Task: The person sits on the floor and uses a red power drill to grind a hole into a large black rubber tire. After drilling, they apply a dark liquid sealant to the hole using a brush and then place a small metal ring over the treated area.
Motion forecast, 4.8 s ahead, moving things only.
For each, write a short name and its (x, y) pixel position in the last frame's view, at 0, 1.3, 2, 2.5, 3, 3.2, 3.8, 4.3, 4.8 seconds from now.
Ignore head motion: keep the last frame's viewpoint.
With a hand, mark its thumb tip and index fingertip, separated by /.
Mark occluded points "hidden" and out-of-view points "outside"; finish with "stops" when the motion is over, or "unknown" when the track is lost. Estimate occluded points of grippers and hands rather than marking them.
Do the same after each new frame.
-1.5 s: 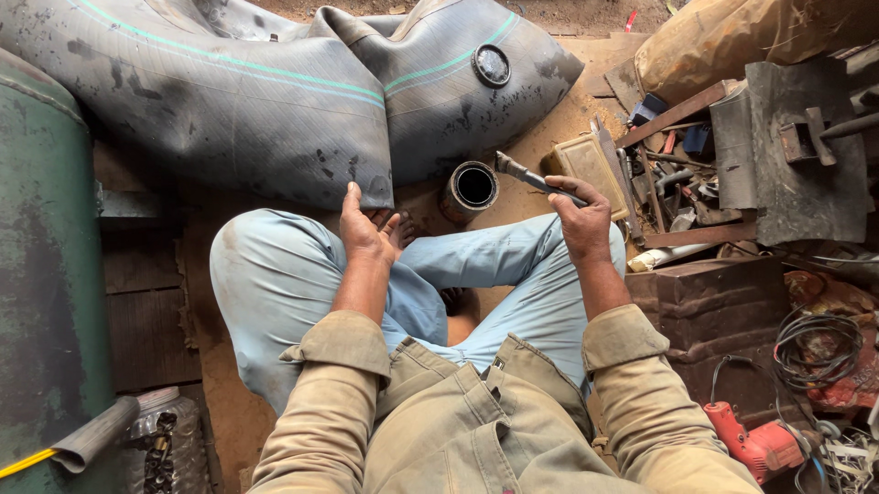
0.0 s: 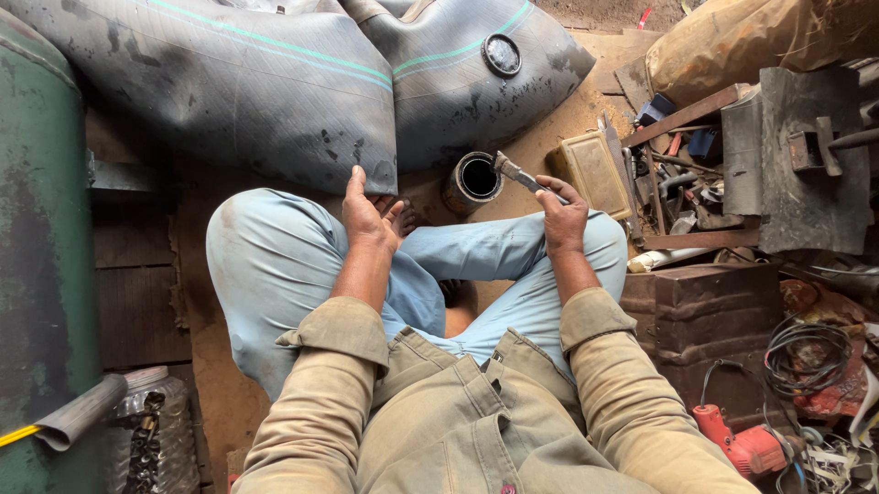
small sealant brush: (530, 182) (507, 190) (476, 192) (480, 187) (505, 186) (506, 184) (515, 178) (534, 167) (523, 157)
right hand: (540, 193)/(539, 179) (507, 199)/(507, 188) (468, 201)/(472, 186) (478, 200)/(479, 185) (504, 196)/(503, 184) (504, 195)/(504, 183) (518, 186)/(520, 175) (563, 182)/(557, 171) (557, 175)/(547, 163)

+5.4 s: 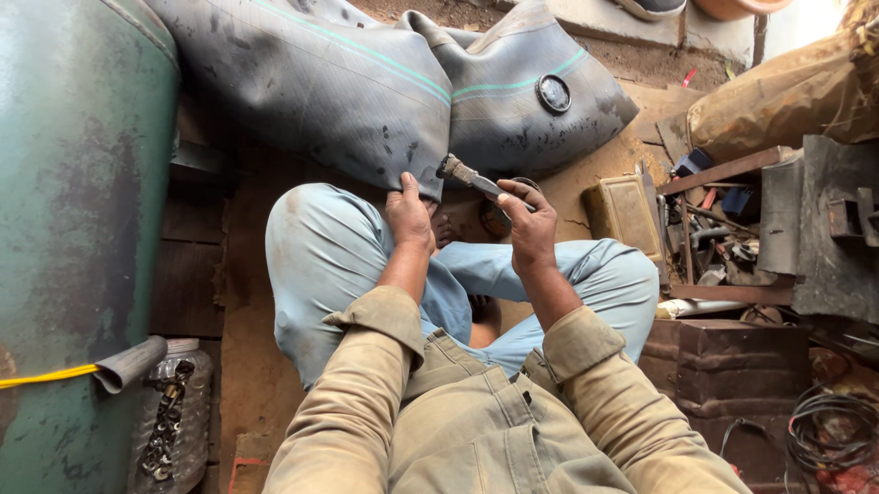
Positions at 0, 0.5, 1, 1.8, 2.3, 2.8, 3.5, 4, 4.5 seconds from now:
small sealant brush: (481, 184) (474, 186) (465, 184) (468, 186) (459, 189) (467, 178) (455, 191) (460, 190) (454, 179)
right hand: (503, 197)/(501, 184) (491, 197)/(490, 182) (482, 201)/(482, 185) (474, 200)/(473, 188) (474, 192)/(474, 183) (475, 188)/(475, 180) (467, 203)/(465, 188) (467, 202)/(466, 188) (467, 196)/(463, 182)

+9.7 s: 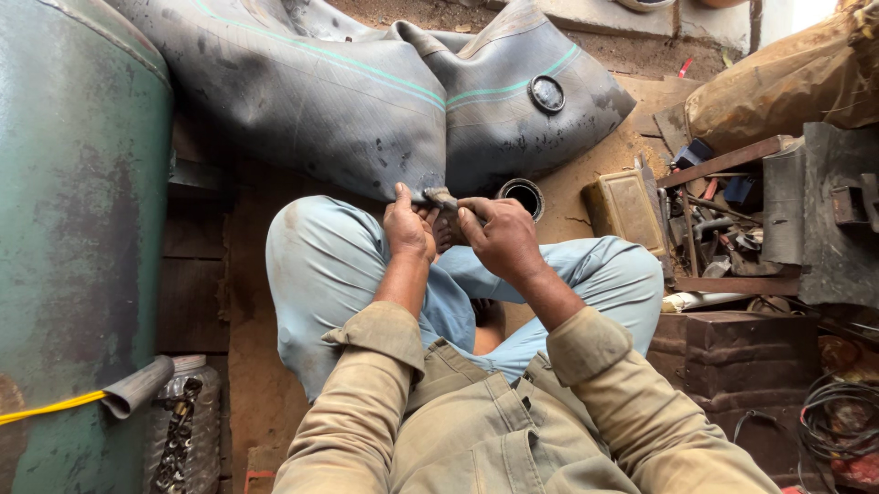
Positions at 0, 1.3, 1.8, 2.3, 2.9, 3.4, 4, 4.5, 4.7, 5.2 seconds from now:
small sealant brush: (450, 203) (463, 197) (455, 176) (464, 196) (518, 160) (502, 171) (475, 191) (489, 177) (484, 180) (483, 199)
left hand: (395, 185)/(413, 188) (394, 181)/(412, 184) (395, 183)/(415, 185) (406, 186)/(420, 190) (432, 202)/(426, 204) (435, 201)/(429, 210) (436, 200)/(431, 209) (434, 201)/(428, 209) stops
right hand: (464, 206)/(464, 200) (470, 195)/(471, 191) (462, 187)/(460, 183) (482, 194)/(478, 189) (560, 161)/(542, 157) (536, 171)/(524, 180) (500, 188)/(488, 192) (507, 186)/(501, 182) (504, 193)/(499, 182) (505, 202)/(499, 192)

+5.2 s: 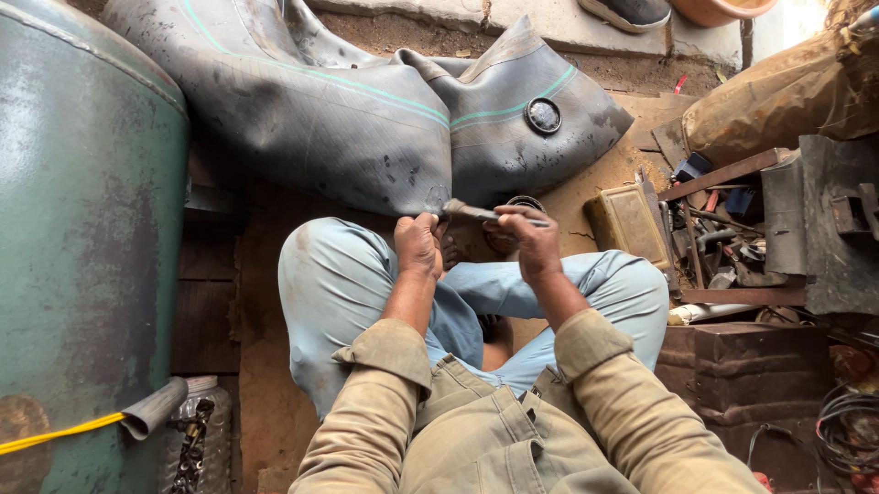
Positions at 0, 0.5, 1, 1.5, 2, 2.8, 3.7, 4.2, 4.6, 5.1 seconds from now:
small sealant brush: (483, 214) (488, 207) (463, 209) (511, 207) (500, 201) (471, 211) (505, 210) (536, 209) (651, 216) (612, 197)
left hand: (433, 216)/(426, 224) (402, 202)/(424, 200) (400, 203)/(422, 203) (399, 202)/(418, 201) (399, 200)/(419, 201) (399, 203)/(422, 202) (400, 205)/(421, 204) (398, 203)/(422, 208) (414, 193)/(419, 203) (435, 208)/(416, 222)
right hand: (505, 217)/(499, 207) (491, 210)/(489, 204) (472, 210)/(472, 206) (548, 208)/(535, 214) (522, 202)/(506, 198) (479, 225)/(474, 213) (536, 211)/(522, 215) (575, 212)/(561, 217) (647, 217)/(648, 211) (603, 203)/(618, 190)

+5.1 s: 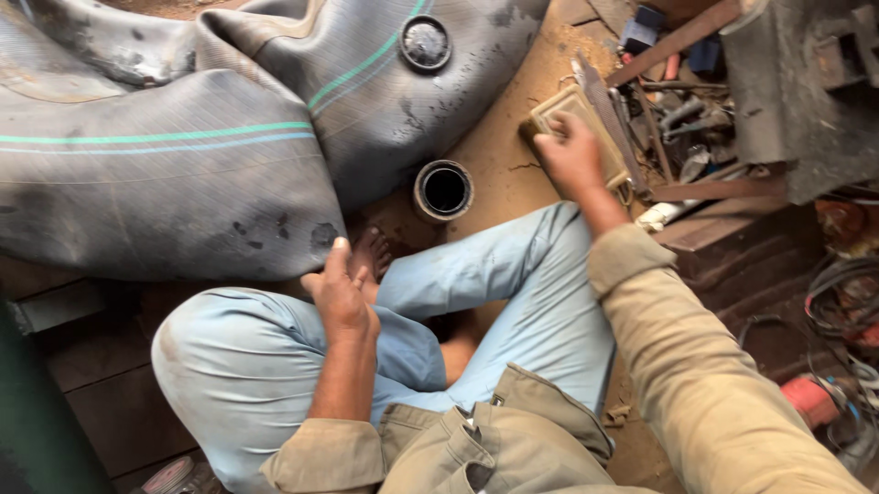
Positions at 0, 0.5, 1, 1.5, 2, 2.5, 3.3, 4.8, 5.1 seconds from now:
round sealant tin can: (442, 192) (442, 192) (442, 192) (433, 200) (421, 196) (423, 200) (457, 188) (672, 82) (672, 82)
round metal can lid: (424, 43) (397, 51) (430, 175) (434, 197) (424, 192) (439, 189) (464, 184) (681, 77) (681, 77)
left hand: (338, 243)/(327, 254) (349, 250)/(337, 259) (355, 249)/(344, 255) (352, 255)/(347, 257) (338, 250)/(331, 239) (345, 245)/(342, 246) (324, 250)/(330, 243) (322, 227)/(322, 232) (325, 231)/(322, 231)
right hand: (543, 137)/(557, 114) (421, 84)/(382, 23) (435, 198)/(457, 155) (411, 229)/(452, 161) (398, 169)/(444, 108) (399, 148)/(439, 107) (446, 204)/(495, 151) (611, 119)/(640, 101) (544, 181)/(597, 119)

